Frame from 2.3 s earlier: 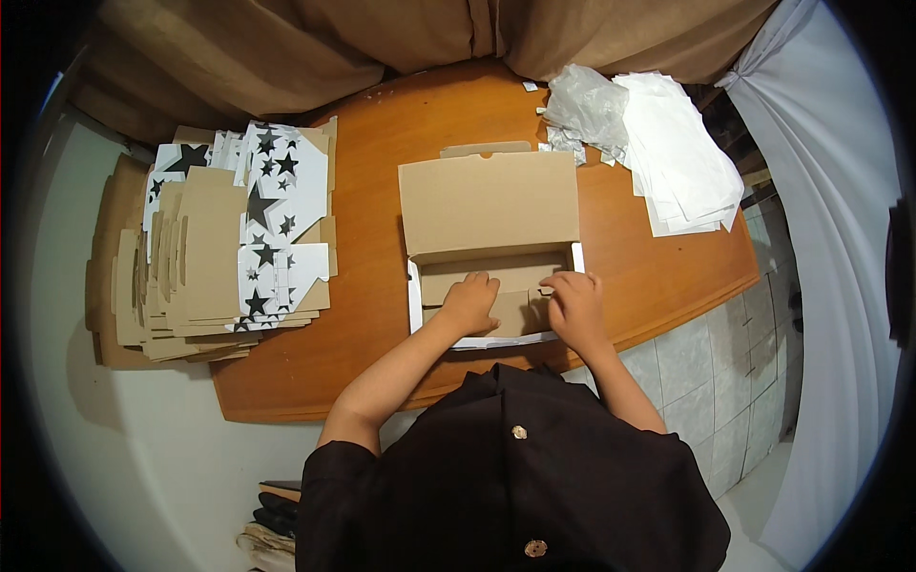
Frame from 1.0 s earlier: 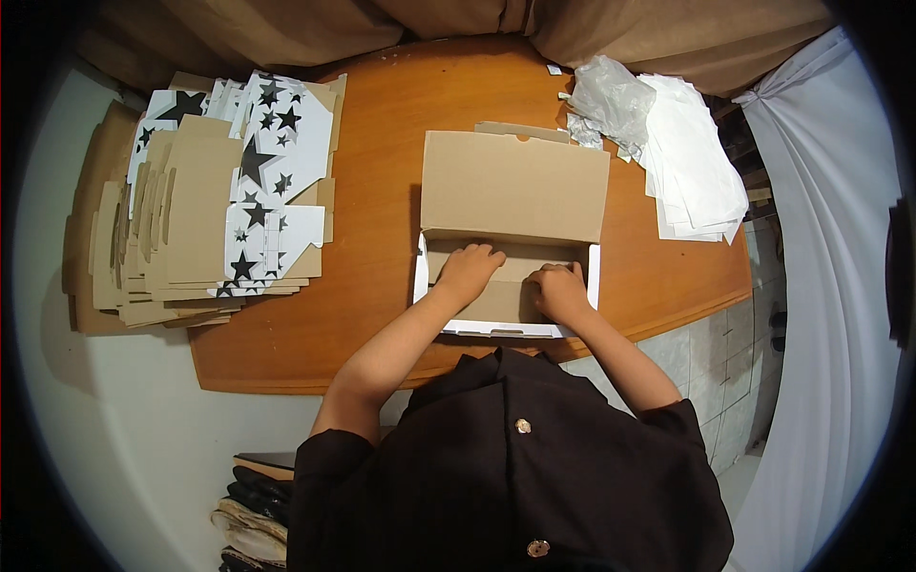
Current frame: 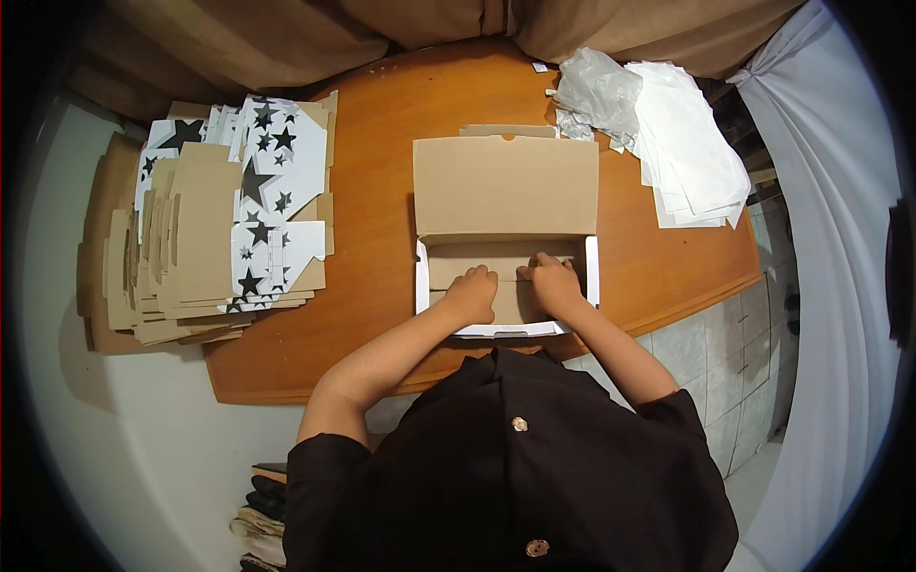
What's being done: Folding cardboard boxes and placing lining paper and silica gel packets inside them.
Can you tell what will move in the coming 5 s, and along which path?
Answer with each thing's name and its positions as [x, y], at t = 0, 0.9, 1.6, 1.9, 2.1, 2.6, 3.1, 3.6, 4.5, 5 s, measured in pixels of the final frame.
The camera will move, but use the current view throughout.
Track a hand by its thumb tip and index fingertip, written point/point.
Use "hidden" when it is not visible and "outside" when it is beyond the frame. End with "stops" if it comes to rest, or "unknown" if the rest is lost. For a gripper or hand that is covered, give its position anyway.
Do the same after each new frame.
star-patterned cardboard shoe box: [507, 240] [501, 243] [497, 247] [499, 243] [498, 246] [498, 244] [501, 240] [501, 239] [476, 189] [485, 201]
left hand: [484, 311]/[486, 289] [477, 310]/[481, 287] [462, 279]/[468, 272] [435, 259]/[435, 236] [422, 274]/[420, 249] [416, 273]/[421, 243] [419, 264]/[416, 244] [396, 289]/[411, 255] [402, 220]/[331, 175] [437, 241]/[355, 195]
right hand: [536, 284]/[525, 272] [528, 280]/[509, 270] [520, 288]/[513, 273] [489, 302]/[482, 291] [483, 313]/[483, 296] [480, 315]/[474, 292] [537, 268]/[521, 251] [605, 314]/[609, 284] [559, 240]/[612, 178] [562, 212]/[607, 183]

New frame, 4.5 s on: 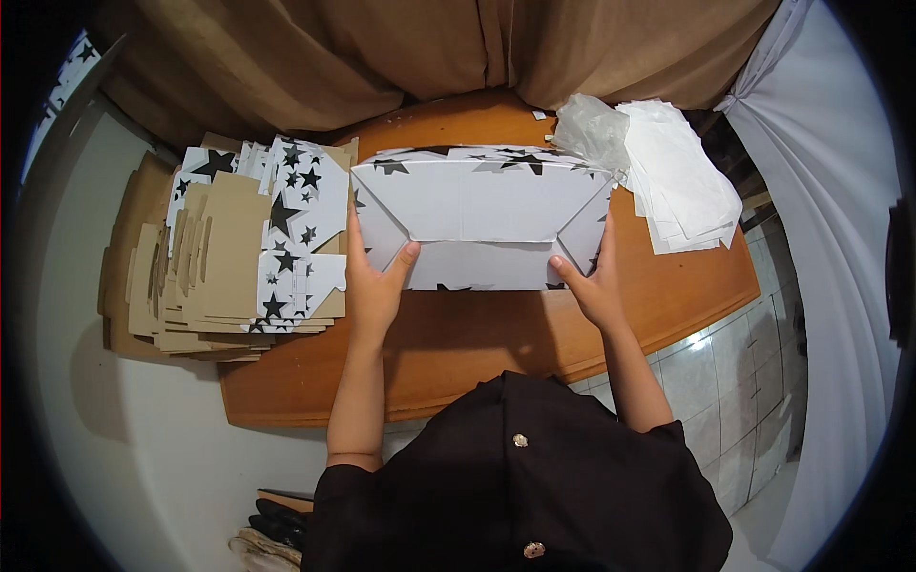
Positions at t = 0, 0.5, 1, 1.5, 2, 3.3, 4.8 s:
star-patterned cardboard shoe box: [482, 222] [490, 233] [489, 232] [494, 240] [508, 277] [510, 263] [510, 263]
white lining paper sheet: [678, 172] [678, 172] [678, 172] [678, 172] [678, 172] [678, 172] [694, 214]
left hand: [420, 243]/[359, 206] [449, 263]/[379, 224] [435, 249]/[368, 232] [391, 258]/[391, 248] [419, 349]/[417, 323] [541, 351]/[555, 335] [595, 272]/[597, 219]
right hand: [554, 261]/[599, 205] [556, 237]/[596, 211] [555, 245]/[599, 216] [649, 223]/[613, 239] [589, 322]/[598, 309] [635, 308]/[631, 297] [690, 243]/[687, 233]

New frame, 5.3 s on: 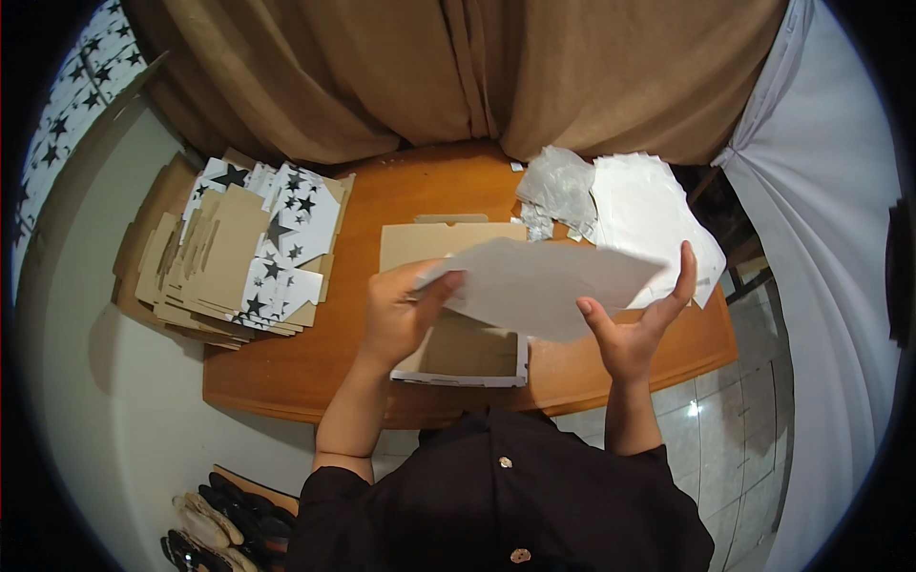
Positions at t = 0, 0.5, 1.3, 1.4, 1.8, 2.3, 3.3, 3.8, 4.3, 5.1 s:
white lining paper sheet: [544, 286] [428, 291] [453, 324] [456, 325] [461, 347] [464, 351] [463, 343] [467, 347] [457, 341] [454, 346]
small silica gel packet: hidden hidden hidden hidden hidden hidden [540, 257] [513, 300] hidden hidden
left hand: [461, 290]/[459, 270] [362, 218]/[365, 221] [472, 369]/[494, 350] [474, 370]/[496, 353] [480, 369]/[499, 355] [484, 367]/[505, 353] [452, 350]/[438, 349] [457, 345]/[457, 329] [444, 316]/[448, 295] [442, 369]/[448, 361]
right hand: [574, 300]/[682, 254] [497, 328]/[500, 333] [510, 348]/[513, 350] [515, 348]/[517, 342] [545, 345]/[543, 334] [541, 328]/[540, 317] [540, 257]/[545, 258] [515, 305]/[512, 295] [489, 359]/[474, 353] [473, 340]/[473, 327]

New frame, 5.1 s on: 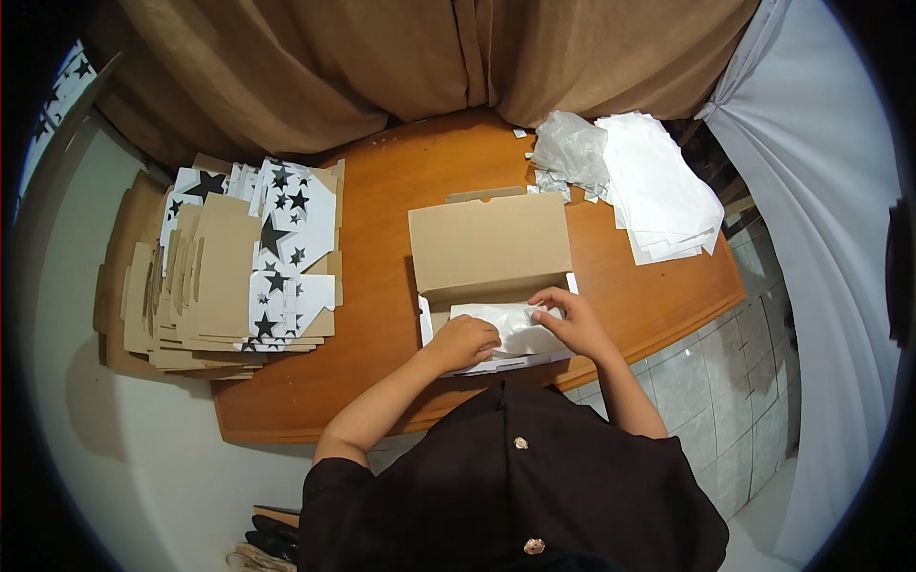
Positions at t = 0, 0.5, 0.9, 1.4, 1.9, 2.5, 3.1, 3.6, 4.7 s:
star-patterned cardboard shoe box: [494, 286] [494, 286] [497, 283] [486, 249] [480, 239] [481, 273] stops
left hand: [492, 354]/[495, 344] [450, 351]/[448, 336] [453, 375]/[451, 364] [436, 303]/[411, 271] [391, 191]/[403, 201] [392, 278]/[403, 267] [478, 334]/[480, 322] [461, 333]/[464, 319] [459, 321]/[442, 289]
right hand: [533, 320]/[529, 307] [565, 327]/[566, 315] [550, 363]/[556, 352] [532, 323]/[541, 290] [566, 290]/[563, 278] [539, 295]/[551, 265] [510, 308]/[512, 285] [516, 319]/[510, 302] [526, 312]/[528, 295]

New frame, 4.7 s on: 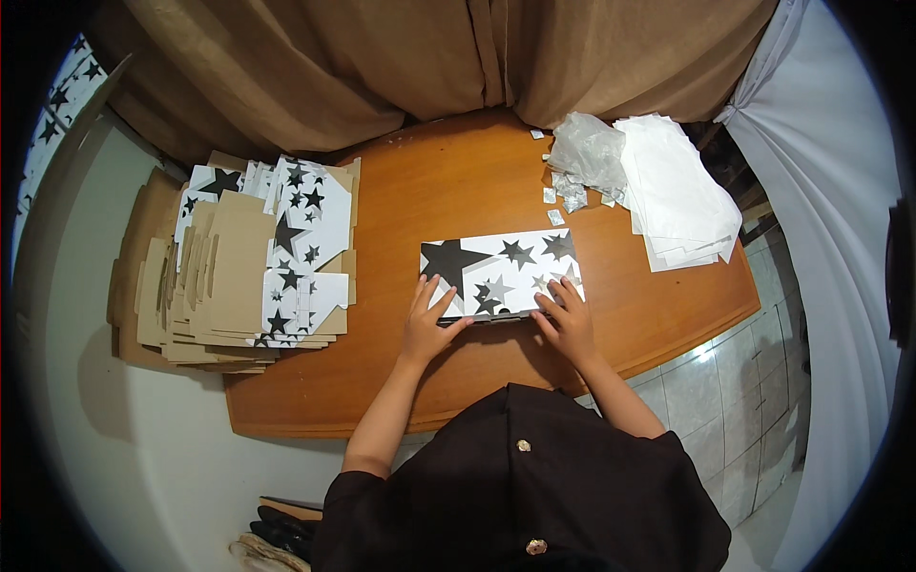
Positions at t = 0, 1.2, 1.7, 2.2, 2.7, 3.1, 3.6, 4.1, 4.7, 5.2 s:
star-patterned cardboard shoe box: [499, 276] [500, 279] [499, 277] [499, 278] [500, 277] [501, 277] [503, 275] [450, 295] [412, 310] [348, 449]
left hand: [470, 323]/[454, 291] [464, 324]/[462, 307] [476, 325]/[477, 312] [477, 323]/[478, 313] [477, 322]/[478, 312] [478, 321]/[479, 312] [474, 326]/[478, 308] [410, 318]/[379, 304] [414, 369]/[381, 339] [403, 519]/[336, 489]
right hand: [538, 316]/[541, 299] [544, 320]/[545, 311] [516, 330]/[512, 322] [518, 331]/[508, 320] [516, 328]/[507, 315] [515, 318]/[517, 301] [566, 252]/[578, 226] [530, 305]/[532, 286] [480, 373]/[488, 318] [468, 457]/[457, 414]

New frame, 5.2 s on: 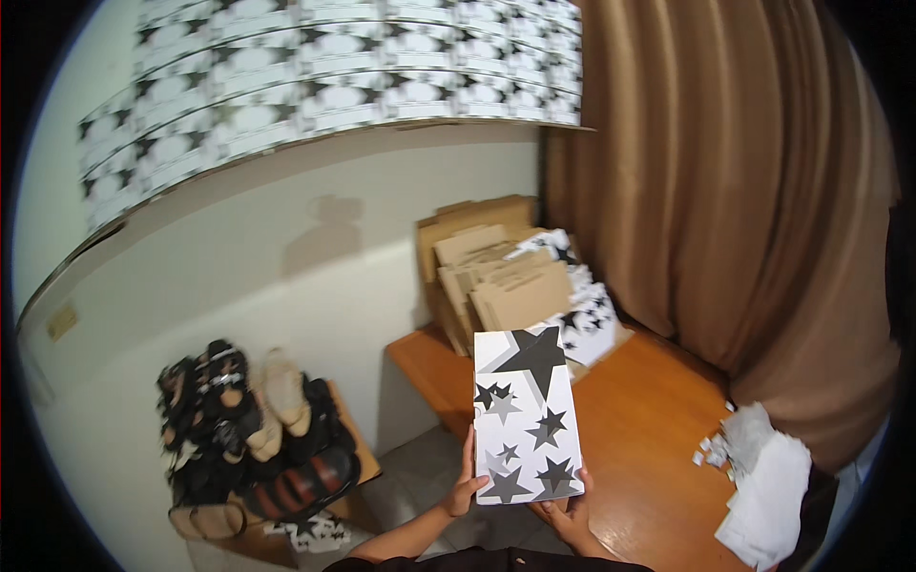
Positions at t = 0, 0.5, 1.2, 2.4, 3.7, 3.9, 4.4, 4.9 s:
star-patterned cardboard shoe box: [527, 416] [270, 409] [44, 242] [94, 144] [92, 151] [92, 151] hidden hidden
left hand: [487, 477]/[470, 427] [294, 554]/[225, 460] [61, 331]/[45, 308] unknown
right hand: [542, 503]/[582, 468] [372, 515]/[396, 488] [82, 315]/[65, 255] [104, 99]/[99, 74] [130, 162]/[122, 131] [157, 251]/[146, 229] [359, 408]/[350, 397] [540, 472]/[540, 466]

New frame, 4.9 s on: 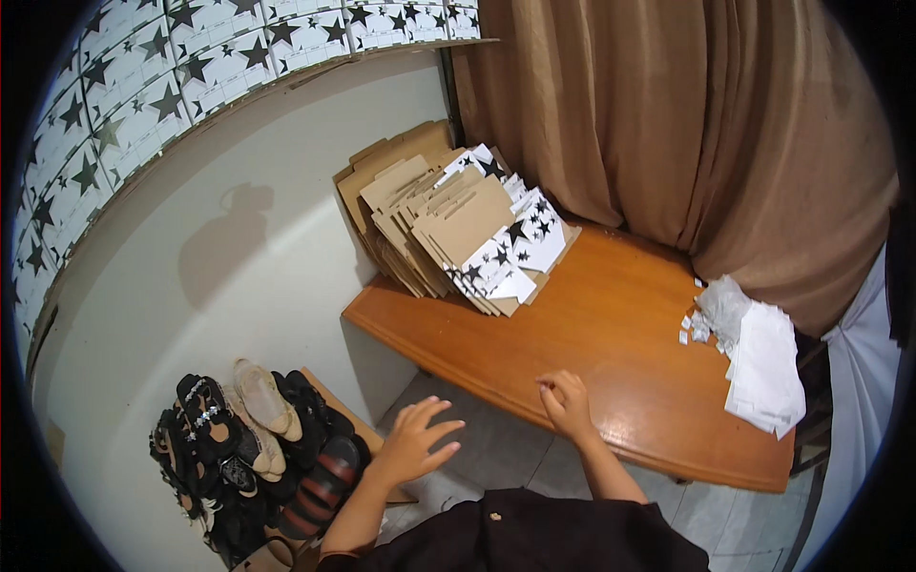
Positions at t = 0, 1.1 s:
left hand: [457, 449]/[460, 427] [491, 304]/[484, 304]
right hand: [543, 391]/[541, 385] [540, 342]/[542, 332]

